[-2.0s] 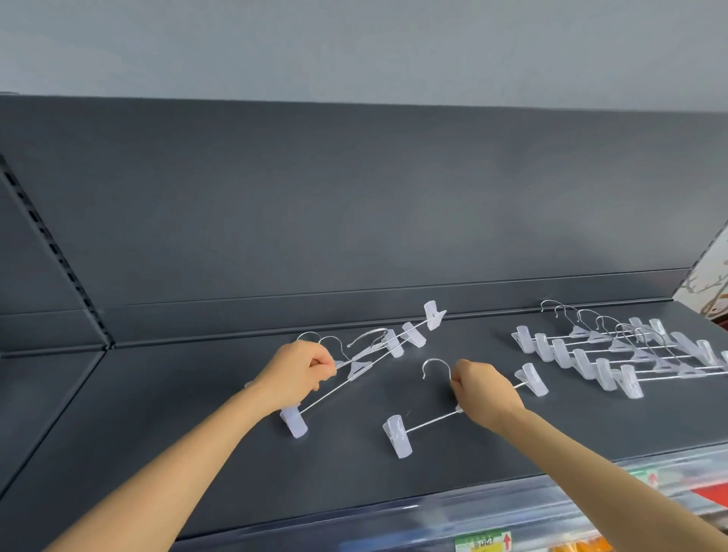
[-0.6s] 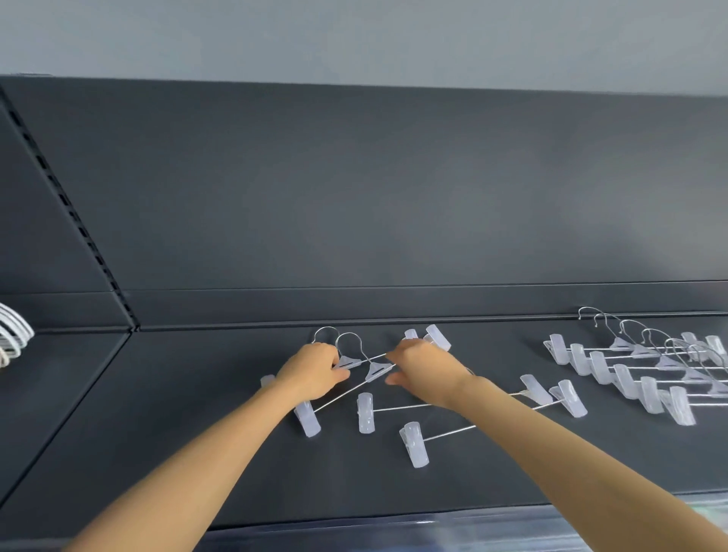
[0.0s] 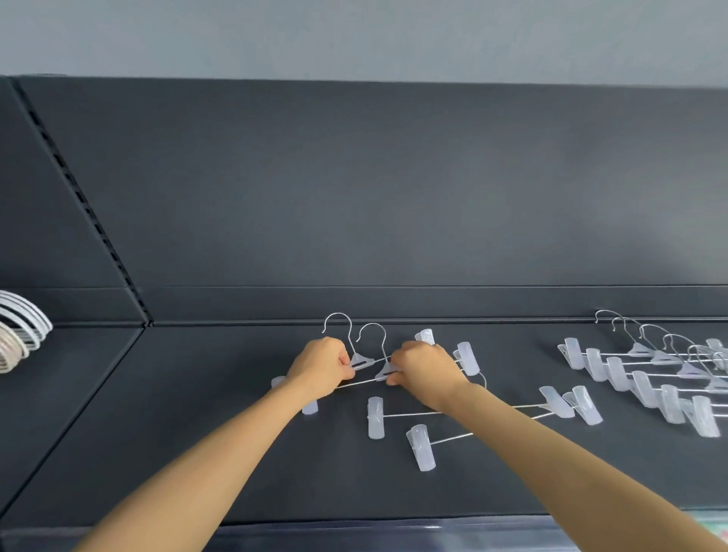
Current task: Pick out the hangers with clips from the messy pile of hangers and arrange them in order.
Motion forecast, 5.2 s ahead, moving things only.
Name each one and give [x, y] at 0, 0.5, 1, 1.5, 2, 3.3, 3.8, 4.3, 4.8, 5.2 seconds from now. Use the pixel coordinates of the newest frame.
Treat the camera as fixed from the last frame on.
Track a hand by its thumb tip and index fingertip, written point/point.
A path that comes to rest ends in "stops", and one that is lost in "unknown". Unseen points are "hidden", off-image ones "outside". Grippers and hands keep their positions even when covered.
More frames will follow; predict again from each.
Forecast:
metal hanger with translucent clips: [359, 362] [363, 347] [362, 350] [362, 358] stops
metal hanger with translucent clips: [386, 372] [378, 360] stops
metal hanger with translucent clips: [468, 409] [468, 409] [468, 409] [468, 409] [468, 409] [483, 397] [441, 378] [390, 369] [399, 370] [399, 371]
metal hanger with translucent clips: [505, 423] [505, 423] [505, 423] [505, 423] [505, 423] [505, 423] [497, 452] [443, 440] [440, 418] [430, 413]
left hand: [346, 370]/[343, 372] [353, 353]/[352, 353] [342, 349]/[353, 352] [326, 337]/[339, 342] [390, 372]/[396, 366] [438, 397]/[446, 407] [393, 374]/[402, 388] [350, 367]/[358, 384] [364, 367]/[365, 378] [360, 358]/[364, 363]
right hand: [389, 369]/[399, 366] [389, 354]/[396, 352] [386, 350]/[393, 345] [386, 359]/[395, 359] [450, 371]/[449, 361] [538, 391]/[534, 371] [509, 461]/[505, 448] [455, 447]/[449, 436] [451, 423]/[447, 410] [438, 420]/[439, 411]

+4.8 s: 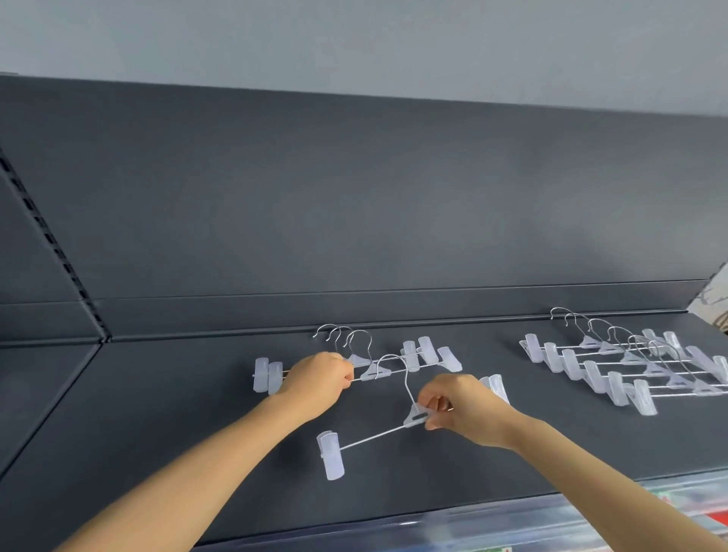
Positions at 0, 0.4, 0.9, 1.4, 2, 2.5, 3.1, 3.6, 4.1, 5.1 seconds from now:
metal hanger with translucent clips: [416, 417] [406, 413] [399, 423] stops
left hand: [341, 372]/[342, 383] [336, 362]/[341, 368] [292, 364]/[303, 340] [296, 371]/[302, 366] [296, 364]/[305, 368] [300, 368]/[305, 360] [306, 386]/[306, 356] [307, 389]/[307, 359] [312, 393]/[304, 350] [297, 389]/[284, 349]
right hand: [427, 421]/[423, 408] [414, 418]/[415, 410] [447, 355]/[453, 357] [444, 379]/[447, 371] [443, 375]/[449, 366] [453, 368]/[434, 350] [445, 374]/[433, 342] [447, 362]/[434, 356] [439, 372]/[436, 357] [409, 402]/[416, 390]

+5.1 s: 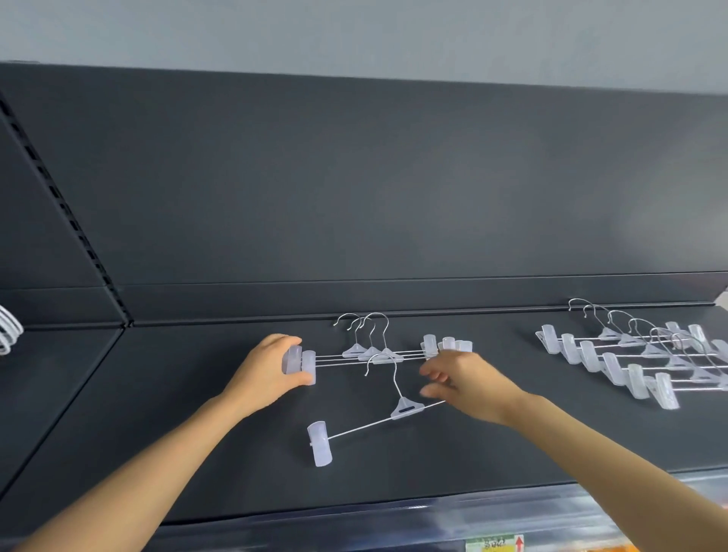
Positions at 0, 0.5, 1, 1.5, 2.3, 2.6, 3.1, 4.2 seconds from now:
metal hanger with translucent clips: [356, 351] [356, 351] [356, 351] [356, 351] [398, 348] [430, 345] [464, 343] [516, 384]
metal hanger with translucent clips: [372, 355] [371, 355] [371, 353] [371, 353] [414, 352] [445, 349] [479, 348] [534, 388]
metal hanger with translucent clips: [387, 357] [386, 356] [386, 355] [386, 355] [429, 354] [460, 352] [493, 351] [550, 391]
metal hanger with translucent clips: [407, 407] [408, 396] [404, 361] [403, 369] [446, 368] [477, 367] [510, 366] [571, 405]
left hand: [312, 375]/[299, 336] [305, 371]/[299, 337] [299, 359]/[299, 337] [315, 367]/[306, 336] [365, 375]/[358, 343] [396, 370]/[388, 341] [425, 369]/[414, 338] [459, 492]/[423, 400]
right hand: [423, 389]/[429, 378] [411, 402]/[430, 402] [407, 363]/[425, 369] [405, 369]/[424, 376] [441, 371]/[444, 354] [472, 369]/[476, 358] [514, 376]/[500, 346] [610, 516]/[549, 414]

